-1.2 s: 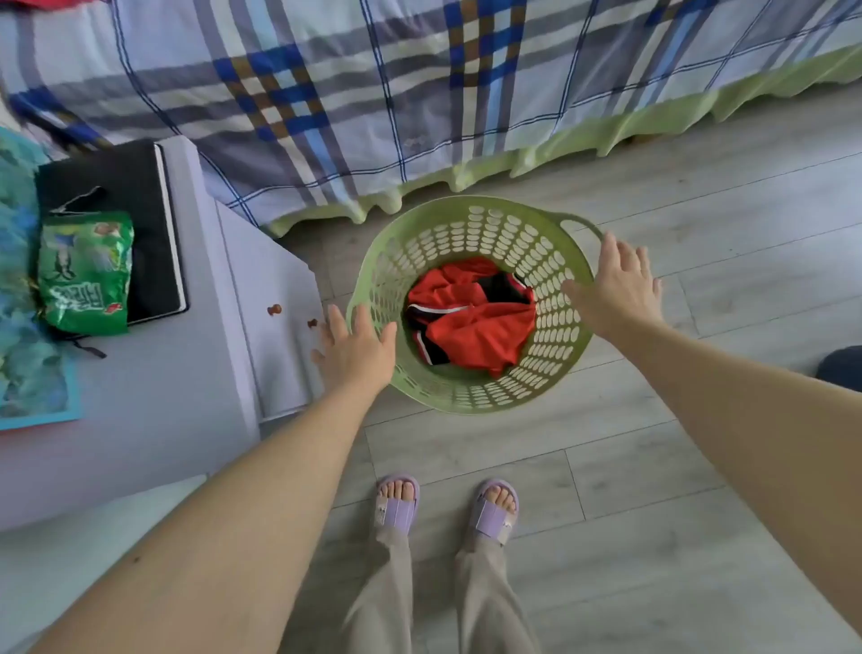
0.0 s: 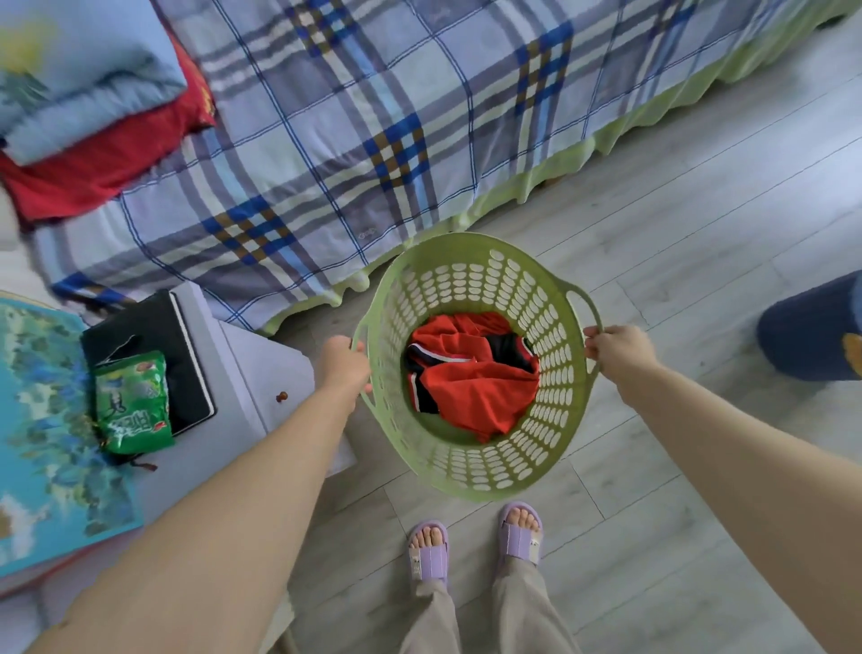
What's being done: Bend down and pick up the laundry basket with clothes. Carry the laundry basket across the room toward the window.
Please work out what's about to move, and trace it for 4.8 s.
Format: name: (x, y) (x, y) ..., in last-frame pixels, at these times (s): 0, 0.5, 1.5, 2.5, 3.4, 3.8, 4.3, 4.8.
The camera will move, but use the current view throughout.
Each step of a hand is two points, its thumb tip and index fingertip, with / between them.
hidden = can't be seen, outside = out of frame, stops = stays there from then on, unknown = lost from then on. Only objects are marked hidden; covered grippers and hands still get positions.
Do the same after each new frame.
green laundry basket with red clothes: (475, 367) (555, 402) outside hidden hidden hidden outside outside
left hand: (350, 354)/(365, 353) (371, 313)/(404, 303) outside outside outside outside outside outside
right hand: (602, 339)/(582, 340) (772, 421)/(743, 406) outside unknown

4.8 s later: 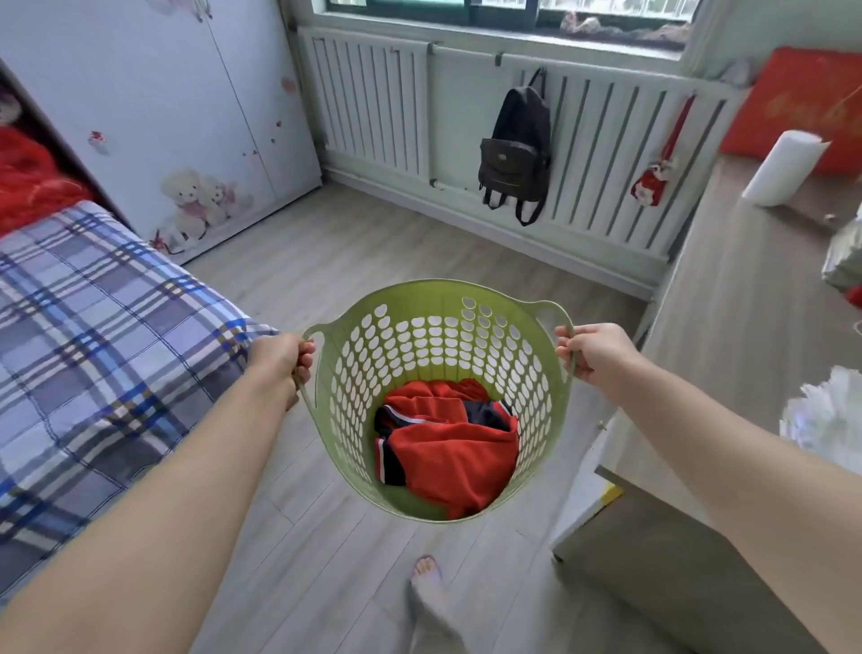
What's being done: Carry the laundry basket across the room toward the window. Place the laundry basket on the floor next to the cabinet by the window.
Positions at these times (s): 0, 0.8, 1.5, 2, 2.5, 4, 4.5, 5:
green laundry basket with red clothes: (439, 401) (416, 212) (399, 149) (367, 117) (345, 85) (310, 95) (312, 118) (318, 141)
left hand: (297, 352)/(311, 344) (325, 188)/(334, 178) (327, 139)/(332, 130) (307, 108)/(311, 100) (291, 78)/(294, 71) (274, 98)/(275, 97) (284, 127)/(284, 121) (295, 150)/(298, 153)
right hand: (570, 348)/(556, 336) (497, 174)/(491, 165) (455, 118)/(449, 112) (416, 94)/(409, 89) (386, 67)/(379, 63) (336, 81)/(334, 83) (334, 108)/(332, 109) (339, 132)/(336, 130)

